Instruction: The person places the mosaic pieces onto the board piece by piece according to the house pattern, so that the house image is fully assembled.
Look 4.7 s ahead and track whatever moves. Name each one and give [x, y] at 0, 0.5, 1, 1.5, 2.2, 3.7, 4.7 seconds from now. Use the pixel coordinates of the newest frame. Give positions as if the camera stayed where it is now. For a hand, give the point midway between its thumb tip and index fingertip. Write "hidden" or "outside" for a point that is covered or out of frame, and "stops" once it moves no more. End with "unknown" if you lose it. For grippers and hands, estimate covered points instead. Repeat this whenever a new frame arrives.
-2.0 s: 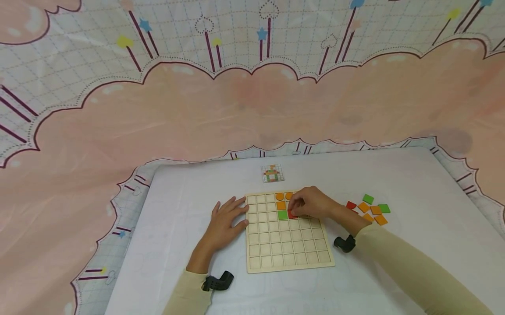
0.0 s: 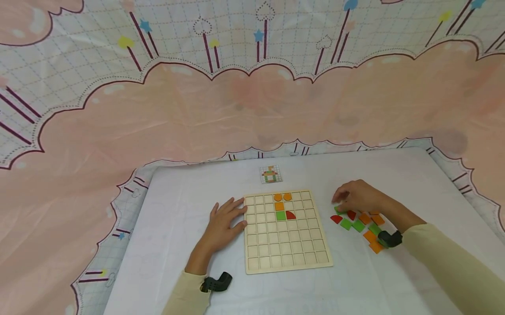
green square tile: [339, 209] [339, 209] [338, 208] [332, 206] [304, 203] [269, 212] [271, 220]
right hand: [328, 207] [332, 211] [333, 210] [325, 208] [298, 202] [264, 209] [265, 217]

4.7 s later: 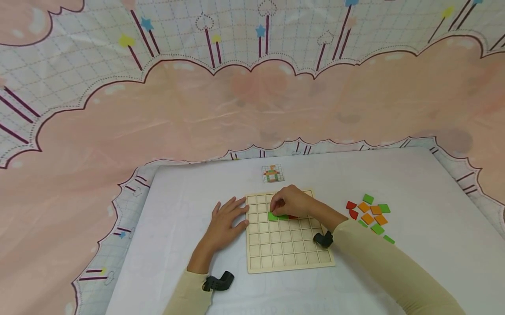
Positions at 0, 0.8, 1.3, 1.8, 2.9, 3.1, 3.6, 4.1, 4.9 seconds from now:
red quarter-circle tile: [351, 206] hidden hidden [348, 206] [346, 205] [335, 203] [303, 200] [280, 207] [261, 215]
right hand: [266, 213] [292, 205] [320, 207] [337, 206] [337, 207] [326, 206] [295, 204] [274, 208] [258, 214]

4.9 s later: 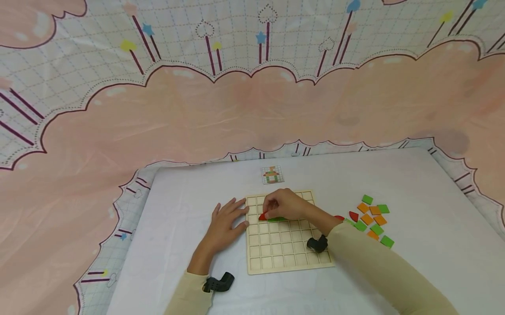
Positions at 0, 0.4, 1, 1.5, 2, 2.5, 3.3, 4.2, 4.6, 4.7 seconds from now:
red quarter-circle tile: [340, 218] [340, 218] [340, 218] [340, 218] [340, 218] [340, 218] [338, 219] [334, 218] [320, 218] [316, 217]
right hand: [260, 216] [258, 217] [259, 217] [261, 217] [273, 217] [295, 215] [328, 217] [326, 219] [312, 218] [308, 217]

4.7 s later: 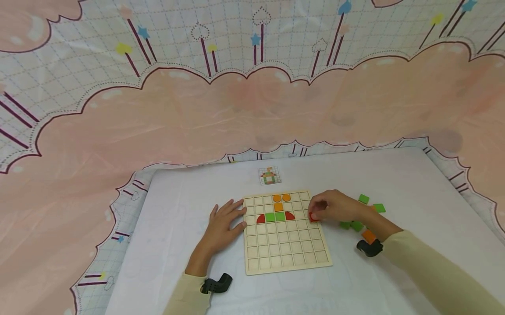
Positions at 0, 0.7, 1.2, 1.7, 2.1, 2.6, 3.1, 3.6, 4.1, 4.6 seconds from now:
red quarter-circle tile: [312, 217] [302, 223] stops
right hand: [305, 217] [294, 220] [295, 223] [296, 224] [297, 224] [303, 223] [316, 220] [336, 217] [353, 217] [358, 218]

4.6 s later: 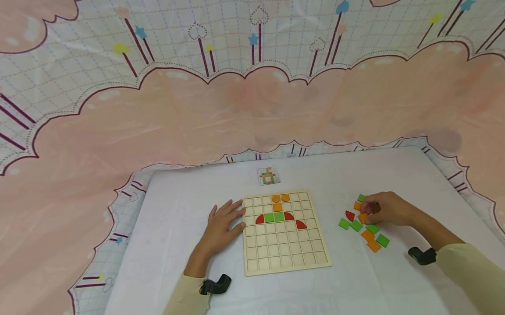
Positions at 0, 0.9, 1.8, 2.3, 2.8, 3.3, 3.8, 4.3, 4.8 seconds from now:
orange square tile: [363, 218] [338, 210] [298, 217] [291, 223] stops
right hand: [357, 218] [332, 208] [293, 216] [285, 221] [285, 225] [287, 224] [296, 223] [313, 220] [335, 212]

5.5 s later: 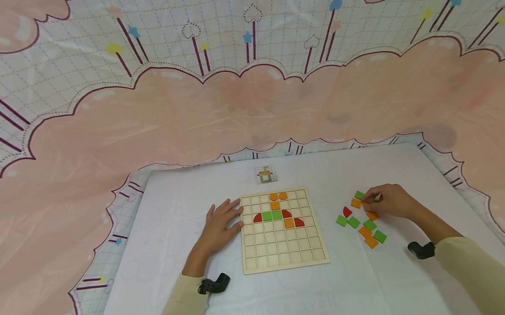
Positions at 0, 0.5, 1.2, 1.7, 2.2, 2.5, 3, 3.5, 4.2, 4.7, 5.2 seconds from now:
orange square tile: [367, 206] [367, 206] [359, 203] [339, 202] [314, 204] [300, 209] [283, 218] [279, 223] stops
right hand: [357, 205] [360, 205] [354, 202] [334, 200] [309, 203] [294, 207] [278, 213] [273, 220] [274, 221] [276, 221] [284, 219]

